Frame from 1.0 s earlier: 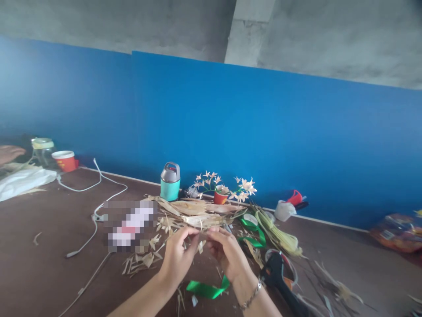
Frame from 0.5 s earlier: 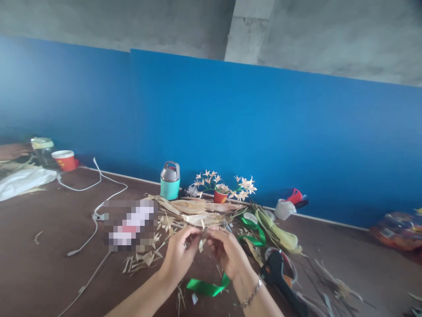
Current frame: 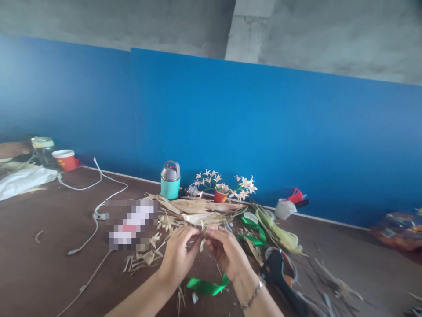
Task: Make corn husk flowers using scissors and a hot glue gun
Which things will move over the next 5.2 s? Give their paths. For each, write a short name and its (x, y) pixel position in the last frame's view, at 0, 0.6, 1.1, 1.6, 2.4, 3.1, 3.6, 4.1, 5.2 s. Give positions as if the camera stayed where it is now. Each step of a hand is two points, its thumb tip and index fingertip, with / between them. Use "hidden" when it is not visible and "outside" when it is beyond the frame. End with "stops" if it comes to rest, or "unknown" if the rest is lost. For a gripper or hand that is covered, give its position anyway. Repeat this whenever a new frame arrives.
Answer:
corn husk flower: (202, 229) (200, 228) (196, 227) (193, 224) (166, 223) stops
corn husk flower core with thin stem: hidden hidden hidden hidden (203, 242) (205, 237) (204, 235) stops
left hand: (199, 237)/(201, 238) (196, 234)/(198, 235) (192, 232)/(193, 234) (195, 225)/(193, 234) (203, 248)/(197, 253) (203, 243)/(198, 247) (202, 241)/(197, 245) (202, 237)/(201, 244) (204, 235)/(203, 241)
right hand: (208, 232)/(210, 231) (204, 232)/(204, 236) (198, 236)/(200, 243) (205, 225)/(200, 242) (206, 230)/(214, 246) (212, 222)/(211, 240) (210, 226)/(209, 241) (207, 227)/(209, 241) (210, 227)/(211, 233)

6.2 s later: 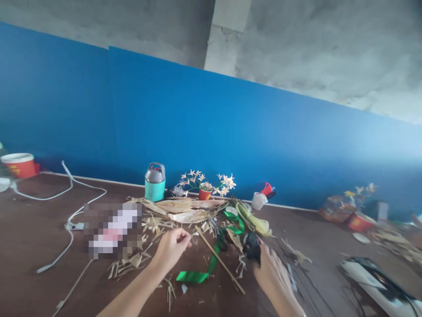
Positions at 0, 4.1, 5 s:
black hot glue gun: (253, 247) (211, 241) (253, 243)
corn husk flower core with thin stem: (193, 235) (189, 226) (180, 220)
left hand: (190, 237)/(191, 244) (187, 227)/(188, 233) (179, 220)/(178, 225)
right hand: (260, 261)/(259, 245) (200, 246)/(204, 255) (256, 257)/(254, 244)

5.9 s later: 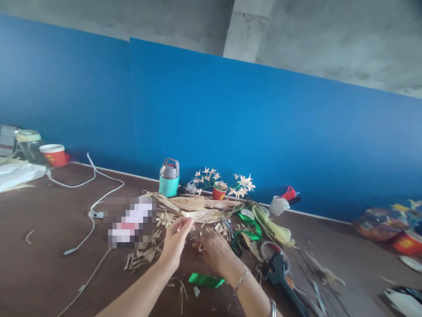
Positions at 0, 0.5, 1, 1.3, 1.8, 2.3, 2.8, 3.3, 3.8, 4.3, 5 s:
corn husk flower core with thin stem: (194, 220) (197, 223) (199, 226) (199, 227) (200, 228) (201, 228) (201, 227) (194, 219) stops
small corn husk petal: hidden (204, 225) (203, 225) (203, 226) (203, 226) (203, 226) (203, 225) (196, 214) stops
left hand: (194, 220)/(193, 229) (197, 223)/(197, 229) (200, 229)/(200, 234) (201, 231)/(201, 236) (201, 232)/(200, 238) (200, 233)/(200, 239) (199, 232)/(201, 238) (193, 221)/(194, 225) stops
right hand: (205, 249)/(196, 246) (209, 226)/(206, 231) (210, 223)/(209, 228) (211, 225)/(210, 229) (211, 226)/(210, 231) (210, 225)/(210, 231) (210, 225)/(208, 228) (212, 227)/(208, 228) (209, 236)/(203, 237) (209, 239)/(203, 240) (212, 225)/(206, 225)

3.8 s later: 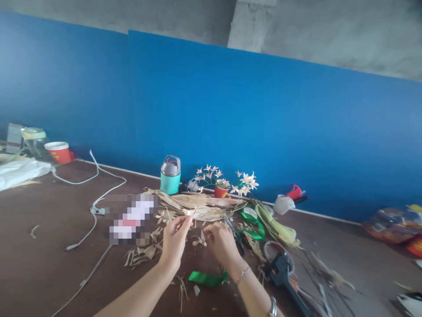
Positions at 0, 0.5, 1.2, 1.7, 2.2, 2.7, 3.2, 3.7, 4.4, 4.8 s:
corn husk flower core with thin stem: (193, 215) (193, 216) (194, 218) (200, 222) (201, 222) (201, 223) (201, 222) (201, 223) (198, 217) (196, 215)
small corn husk petal: hidden hidden (205, 223) (204, 221) (204, 220) (205, 220) (205, 220) (205, 219) (202, 212) (199, 208)
left hand: (192, 218)/(193, 223) (193, 218)/(193, 222) (193, 218)/(194, 223) (199, 222)/(200, 229) (201, 224)/(201, 231) (201, 225)/(201, 232) (201, 225)/(201, 231) (201, 226)/(202, 232) (197, 220)/(197, 229) (194, 218)/(195, 224)
right hand: (210, 234)/(204, 235) (211, 237)/(204, 238) (213, 223)/(207, 223) (211, 221)/(209, 224) (211, 220)/(211, 225) (212, 220)/(211, 224) (212, 220)/(211, 224) (212, 220)/(211, 223) (218, 218)/(216, 214) (214, 226)/(208, 223)

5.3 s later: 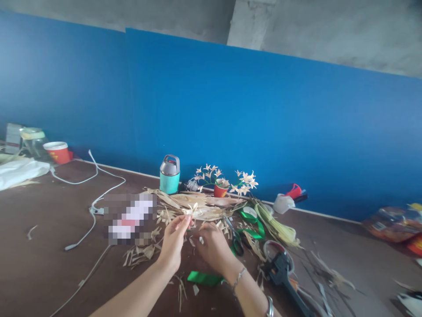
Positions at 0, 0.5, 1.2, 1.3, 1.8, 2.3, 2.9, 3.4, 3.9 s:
corn husk flower core with thin stem: (193, 213) (193, 214) (194, 216) (196, 216) (198, 219) (199, 220) stops
left hand: (190, 217)/(192, 222) (191, 217)/(192, 222) (193, 218)/(193, 224) (194, 219)/(194, 225) (198, 221)/(195, 231) (200, 223)/(198, 231) (200, 224)/(198, 231) (201, 224)/(199, 231) (200, 226)/(202, 230)
right hand: (198, 238)/(193, 240) (201, 241)/(194, 243) (207, 221)/(202, 223) (208, 221)/(204, 223) (209, 225)/(204, 224) (210, 222)/(205, 222) stops

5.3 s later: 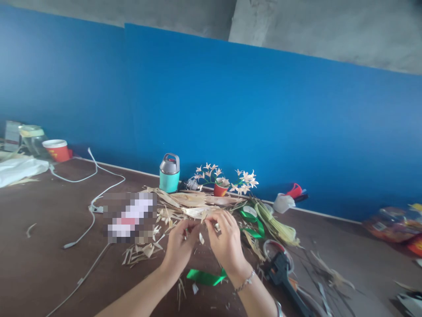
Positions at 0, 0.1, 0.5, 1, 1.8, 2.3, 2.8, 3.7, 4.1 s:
corn husk flower core with thin stem: (200, 221) (201, 221) (200, 220) (200, 220) (200, 220) (197, 214) (199, 216) (210, 227) (207, 222)
left hand: (200, 226)/(201, 229) (200, 226)/(201, 230) (198, 225)/(200, 229) (197, 225)/(200, 228) (198, 224)/(199, 229) (196, 218)/(195, 228) (198, 220)/(198, 230) (210, 236)/(212, 241) (207, 230)/(207, 232)
right hand: (211, 221)/(208, 225) (211, 221)/(208, 225) (209, 223)/(207, 223) (209, 223)/(207, 224) (208, 222)/(207, 221) (217, 217)/(212, 213) (220, 215)/(216, 212) (211, 231)/(211, 234) (287, 281)/(281, 262)

